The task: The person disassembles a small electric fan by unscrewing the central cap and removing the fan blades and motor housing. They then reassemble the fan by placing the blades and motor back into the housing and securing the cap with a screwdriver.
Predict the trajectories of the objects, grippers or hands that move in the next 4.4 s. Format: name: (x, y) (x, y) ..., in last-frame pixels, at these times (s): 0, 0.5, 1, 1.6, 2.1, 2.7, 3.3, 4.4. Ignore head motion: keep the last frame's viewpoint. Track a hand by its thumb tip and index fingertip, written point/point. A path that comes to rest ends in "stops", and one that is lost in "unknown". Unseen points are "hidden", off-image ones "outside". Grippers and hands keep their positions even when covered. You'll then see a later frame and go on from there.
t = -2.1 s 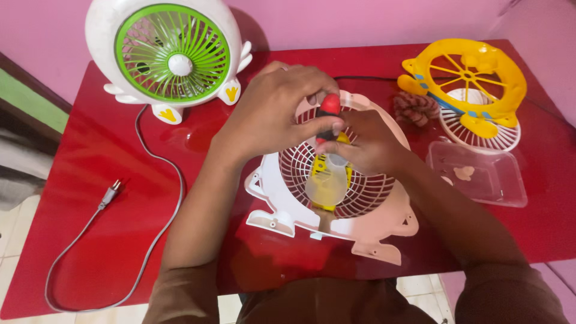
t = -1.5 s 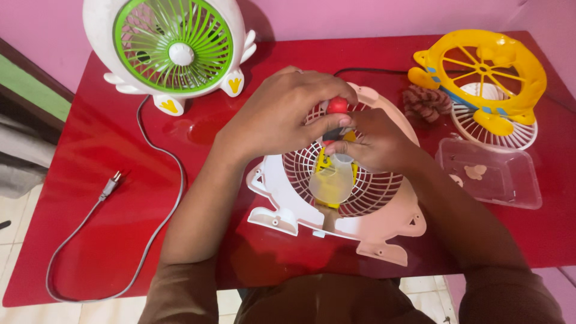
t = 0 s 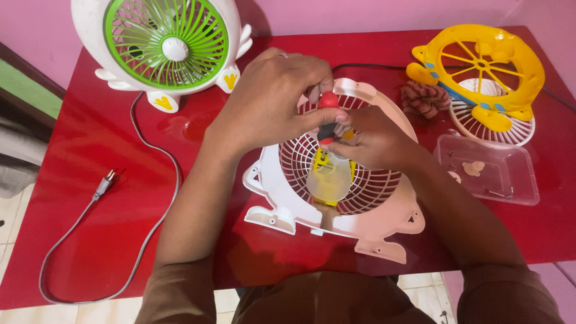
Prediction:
left hand: (345, 123)/(315, 96) (342, 122)/(334, 99) (338, 121)/(338, 102) (336, 127)/(334, 97) (347, 128)/(322, 95) (342, 131)/(336, 96) (351, 119)/(330, 90) (336, 120)/(338, 99)

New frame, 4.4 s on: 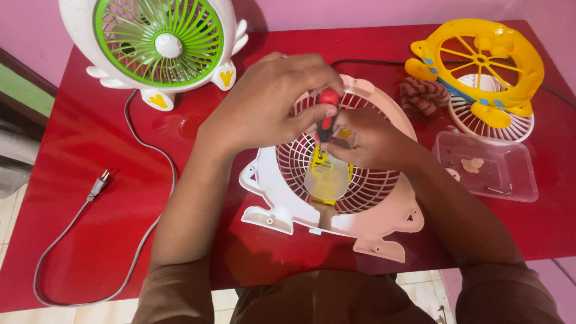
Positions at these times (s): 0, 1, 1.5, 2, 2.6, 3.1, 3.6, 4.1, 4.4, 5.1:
left hand: (333, 117)/(335, 95) (349, 134)/(335, 92) (352, 134)/(338, 93) (344, 124)/(351, 93) (347, 129)/(333, 87) (341, 127)/(346, 87) (350, 128)/(345, 95) (344, 131)/(326, 94) (346, 127)/(345, 98) (344, 125)/(351, 99)

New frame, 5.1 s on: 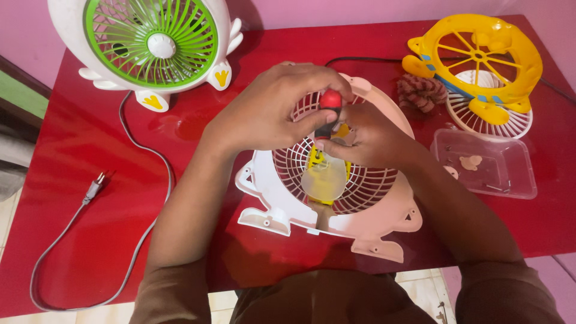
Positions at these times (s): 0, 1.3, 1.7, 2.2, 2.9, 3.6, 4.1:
red and black screwdriver: (328, 119) (322, 124) (330, 116) (434, 37) (390, 107) (368, 78) (380, 89)
white fan rear housing with grille: (331, 166) (331, 166) (331, 166) (331, 166) (335, 161) (328, 159) (317, 151)
yellow motor assembly with translucent fan blades: (329, 157) (329, 157) (329, 157) (337, 152) (346, 153) (345, 154) (327, 147)
left hand: (340, 124)/(346, 98) (342, 134)/(315, 100) (345, 136)/(328, 91) (347, 190)/(328, 109) (357, 199)/(350, 123) (336, 188)/(345, 127) (317, 171)/(330, 130)
right hand: (318, 148)/(317, 132) (320, 153)/(317, 136) (329, 149)/(329, 135) (428, 67)/(426, 63) (392, 128)/(414, 124) (368, 111)/(382, 105) (379, 108)/(391, 113)

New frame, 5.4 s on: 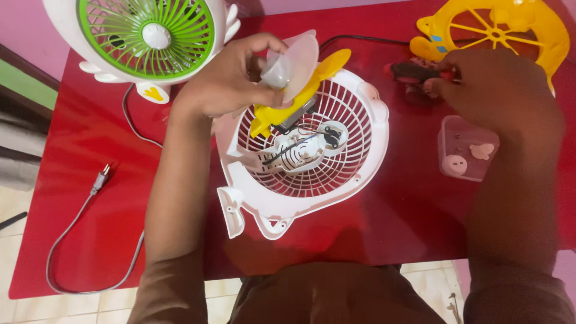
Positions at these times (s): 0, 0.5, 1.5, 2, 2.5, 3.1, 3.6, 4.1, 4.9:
red and black screwdriver: (416, 71) (337, 112) (425, 42) (345, 80) (344, 79) (349, 60) (353, 59) (354, 61) hidden
yellow motor assembly with translucent fan blades: (290, 90) (285, 92) (290, 102) (289, 101) (290, 100) (301, 104) (310, 112) (314, 119) (323, 113)
left hand: (283, 106)/(287, 64) (281, 98)/(286, 60) (287, 107)/(281, 72) (286, 110)/(277, 70) (288, 112)/(280, 69) (305, 136)/(289, 86) (314, 147)/(310, 71) (306, 147)/(323, 62) (317, 153)/(298, 80)
right hand: (437, 91)/(452, 85) (361, 115)/(357, 103) (404, 52)/(394, 62) (337, 98)/(326, 89) (334, 99)/(324, 96) (335, 103)/(318, 90) (331, 103)/(324, 89) (332, 110)/(317, 87) (342, 98)/(317, 99)

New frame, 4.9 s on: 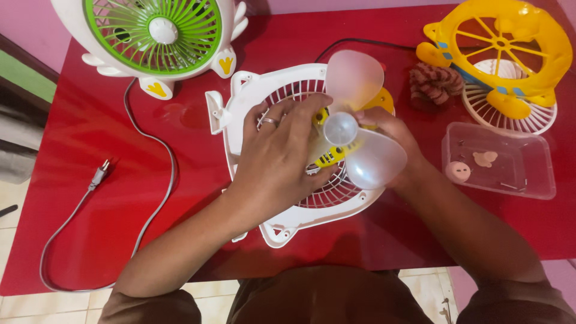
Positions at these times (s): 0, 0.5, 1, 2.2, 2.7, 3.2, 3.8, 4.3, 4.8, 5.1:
red and black screwdriver: hidden hidden hidden (393, 64) (396, 59) (381, 70) (375, 75) (415, 70) (427, 54) (367, 130)
yellow motor assembly with translucent fan blades: (342, 129) (345, 131) (347, 132) (347, 137) (350, 139) (335, 134) (325, 128) (321, 141) (318, 152) (305, 156)
left hand: (335, 170)/(324, 99) (340, 172)/(322, 108) (340, 172)/(322, 118) (325, 174)/(318, 106) (328, 171)/(321, 108) (329, 168)/(312, 107) (312, 154)/(314, 92) (301, 155)/(316, 105) (294, 138)/(322, 128) (287, 146)/(313, 144)
right hand: (361, 113)/(334, 112) (364, 110)/(341, 110) (364, 106)/(346, 112) (392, 109)/(361, 95) (398, 107)/(365, 91) (372, 104)/(345, 101) (365, 108)/(346, 85) (383, 109)/(396, 99) (422, 88)/(414, 56) (380, 143)/(373, 114)

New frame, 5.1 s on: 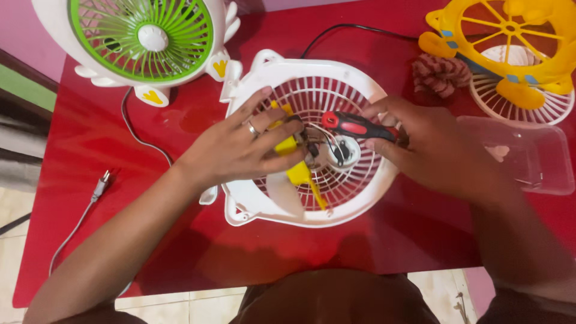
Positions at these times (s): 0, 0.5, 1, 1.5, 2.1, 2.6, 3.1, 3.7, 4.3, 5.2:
red and black screwdriver: (360, 127) (331, 134) (334, 128) (327, 132) (413, 85) (386, 126) (379, 131) (375, 129) (437, 83) (420, 164)
yellow motor assembly with translucent fan blades: (295, 156) (291, 159) (289, 158) (288, 162) (289, 163) (289, 163) (289, 166) (289, 164) (290, 164) (306, 152)
left hand: (276, 146)/(302, 143) (277, 144)/(298, 152) (277, 147)/(295, 155) (276, 146)/(290, 153) (273, 143)/(289, 156) (278, 147)/(287, 157) (283, 157)/(290, 151) (282, 152)/(289, 160) (277, 144)/(283, 154) (277, 161)/(303, 119)
right hand: (373, 140)/(366, 109) (357, 133)/(345, 120) (360, 113)/(339, 110) (344, 138)/(333, 121) (407, 99)/(406, 78) (389, 139)/(392, 116) (383, 139)/(379, 123) (377, 136)/(373, 123) (433, 105)/(436, 77) (435, 131)/(438, 114)

